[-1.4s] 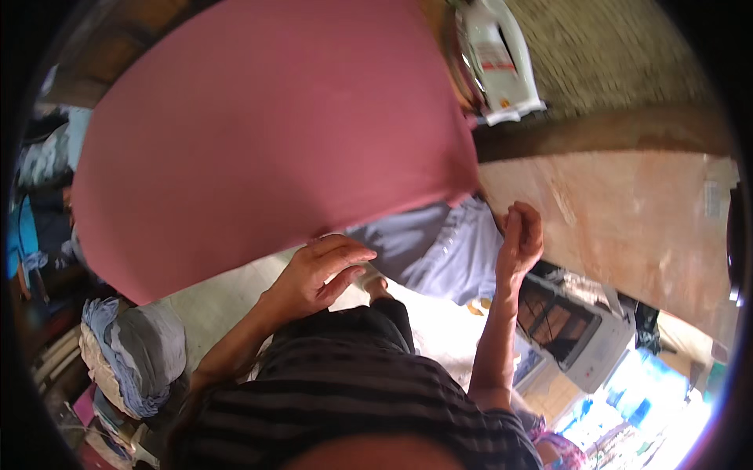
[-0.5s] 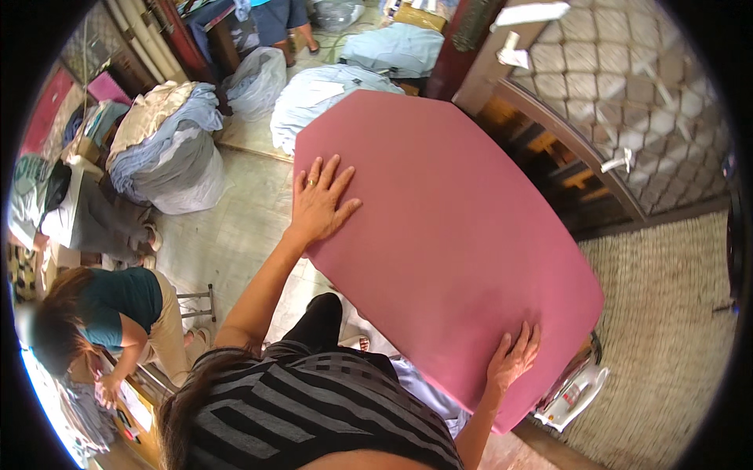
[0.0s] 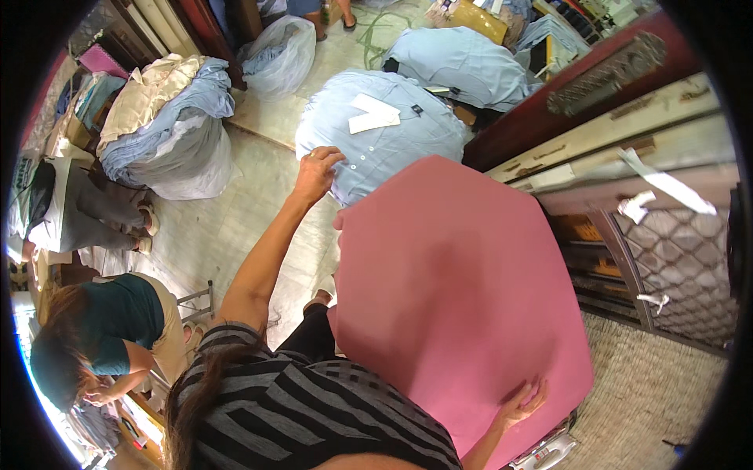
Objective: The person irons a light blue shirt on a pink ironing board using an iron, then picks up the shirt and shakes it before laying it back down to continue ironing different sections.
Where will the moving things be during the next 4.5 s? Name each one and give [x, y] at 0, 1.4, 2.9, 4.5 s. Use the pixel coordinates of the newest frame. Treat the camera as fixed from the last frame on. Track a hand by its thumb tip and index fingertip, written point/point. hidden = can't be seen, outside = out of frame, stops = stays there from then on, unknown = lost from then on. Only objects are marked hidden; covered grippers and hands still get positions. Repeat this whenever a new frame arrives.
light blue shirt: [379, 132] [404, 91] [497, 320] hidden
left hand: [333, 169]/[342, 158] [342, 75]/[349, 56] [426, 342]/[431, 335] unknown
right hand: [530, 385]/[542, 378] [535, 48]/[516, 43] [460, 381]/[489, 362] unknown

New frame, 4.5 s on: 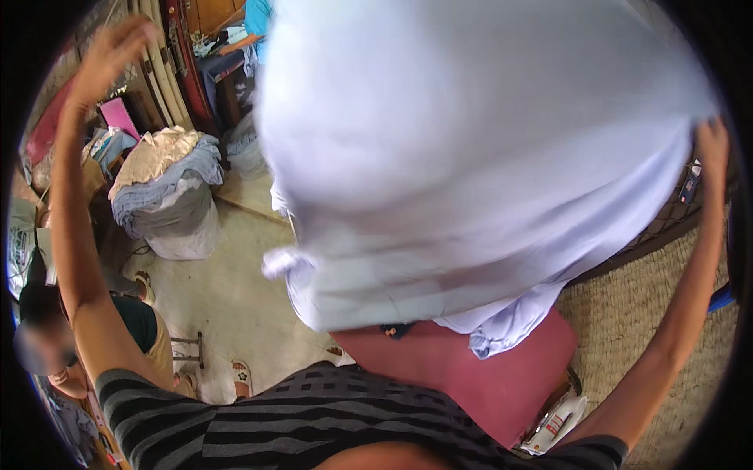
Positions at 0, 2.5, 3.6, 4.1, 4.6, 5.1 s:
light blue shirt: hidden [364, 92] [425, 301] [425, 301] [425, 301] [427, 293]
left hand: [160, 36]/[156, 37] [81, 192]/[106, 149] [461, 390]/[478, 378] [433, 344]/[439, 304] [329, 232]/[328, 209] [410, 186]/[400, 179]

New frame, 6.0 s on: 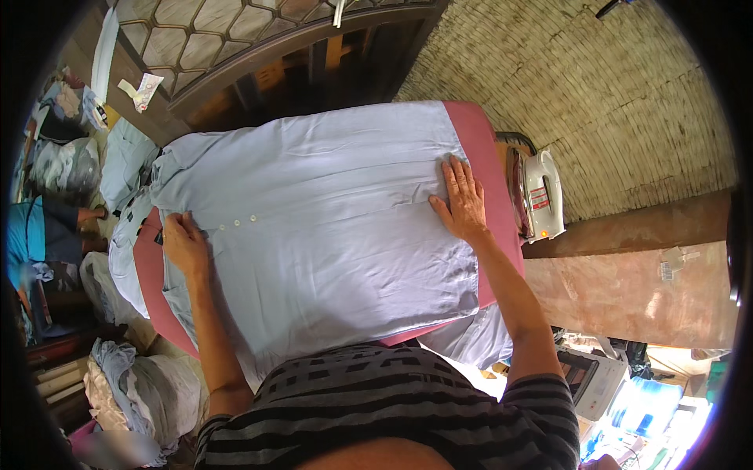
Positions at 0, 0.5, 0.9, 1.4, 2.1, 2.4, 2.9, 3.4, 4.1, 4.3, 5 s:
white clothes iron: [538, 196] [538, 196] [538, 196] [531, 197] [504, 226] [490, 192] [482, 173] [487, 195] [452, 168] [442, 168] [431, 162]
left hand: [190, 212]/[183, 218] [440, 185]/[444, 170] [438, 196]/[437, 164] [433, 194]/[431, 164] [440, 194]/[436, 163] [428, 192]/[426, 164] [425, 190]/[423, 161] [385, 185]/[383, 157] [350, 180]/[346, 177] [349, 178]/[348, 175] [193, 210]/[180, 215]
right hand: [435, 196]/[448, 163] [465, 175]/[459, 160] [464, 195]/[464, 161] [542, 177]/[545, 176] [511, 198]/[515, 201] [496, 171]/[494, 158] [489, 153]/[485, 138] [487, 184]/[492, 173] [468, 174]/[469, 149] [456, 172]/[457, 146] [444, 163]/[445, 137]

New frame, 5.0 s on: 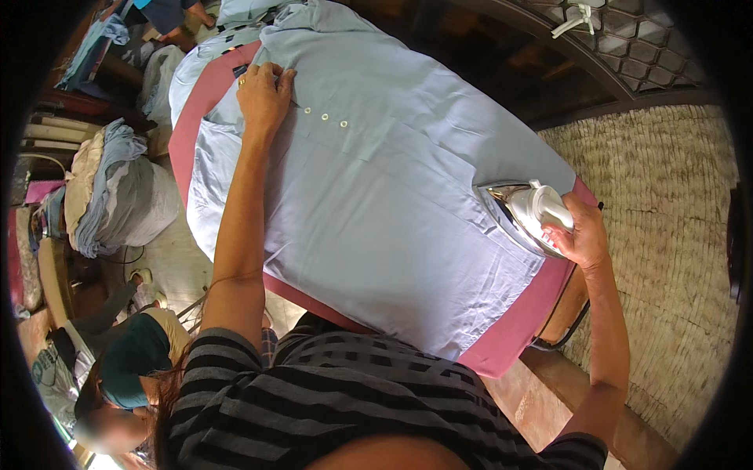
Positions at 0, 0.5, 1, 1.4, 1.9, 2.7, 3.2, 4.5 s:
light blue shirt: [382, 188] [376, 188] [364, 186] [363, 187] [362, 182] [364, 181] [364, 185] [372, 187]
white clothes iron: [529, 216] [512, 202] [427, 135] [420, 135] [402, 115] [424, 131] [413, 155] [437, 214]
left hand: [290, 72]/[274, 68] [265, 64]/[261, 69] [269, 62]/[264, 68] [275, 63]/[269, 68] [282, 62]/[276, 68] stops
right hand: [539, 227]/[559, 208] [520, 218]/[543, 196] [416, 128]/[445, 114] [410, 122]/[436, 107] [389, 103]/[420, 91] [413, 120]/[441, 115] [398, 147]/[429, 140] [439, 172]/[456, 187]

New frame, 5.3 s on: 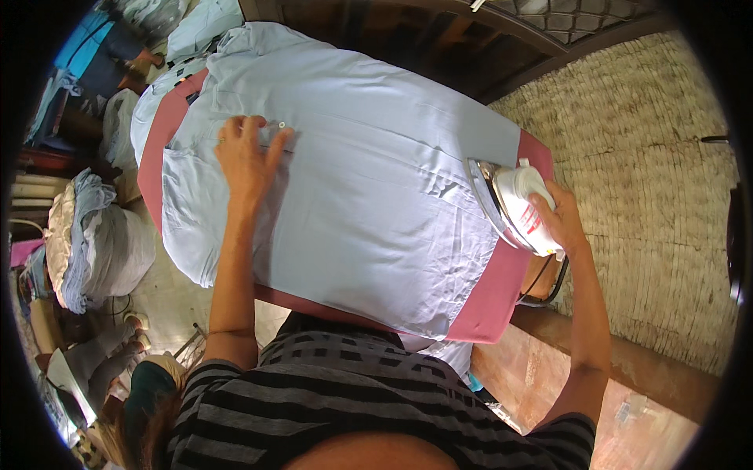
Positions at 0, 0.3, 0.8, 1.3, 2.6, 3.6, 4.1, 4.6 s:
light blue shirt: [341, 182] [341, 182] [349, 193] [346, 194] [347, 201] [339, 179] stops
white clothes iron: [518, 209] [510, 207] [488, 197] [463, 189] [472, 195] [468, 204] [437, 217] [494, 254]
left hand: [286, 132]/[263, 120] [300, 159]/[297, 144] [279, 146]/[282, 143] [289, 143]/[284, 135] [289, 143]/[286, 135] [372, 183]/[376, 164] [368, 189]/[373, 168] [414, 220]/[434, 186]
right hand: [530, 196]/[530, 194] [518, 199]/[524, 194] [499, 201]/[509, 192] [466, 194]/[484, 186] [479, 185]/[489, 182] [477, 174]/[490, 187] [451, 209]/[449, 194] [510, 241]/[511, 244]

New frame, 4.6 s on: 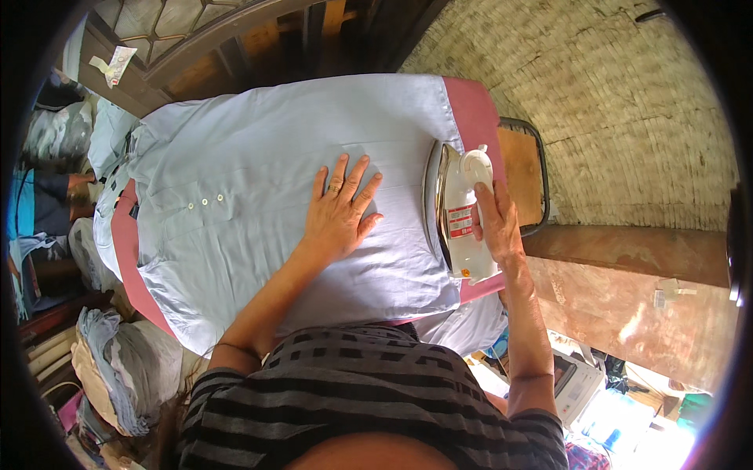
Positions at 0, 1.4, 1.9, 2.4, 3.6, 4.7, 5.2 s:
light blue shirt: [300, 206] [300, 206] [300, 206] [291, 196] [291, 214] [265, 218] [287, 221]
white clothes iron: [461, 214] [526, 180] [534, 183] stops
left hand: [376, 216]/[377, 177] [419, 173]/[432, 160] [437, 144]/[447, 143] [461, 151]/[460, 149] [420, 158]/[426, 137] [171, 138]/[163, 118] [185, 110]/[184, 106]
right hand: [473, 192]/[476, 193] [540, 150]/[536, 164] [483, 215]/[502, 195] [457, 243]/[466, 244] [473, 206]/[479, 197] [231, 74]/[232, 72] [227, 79]/[232, 83]

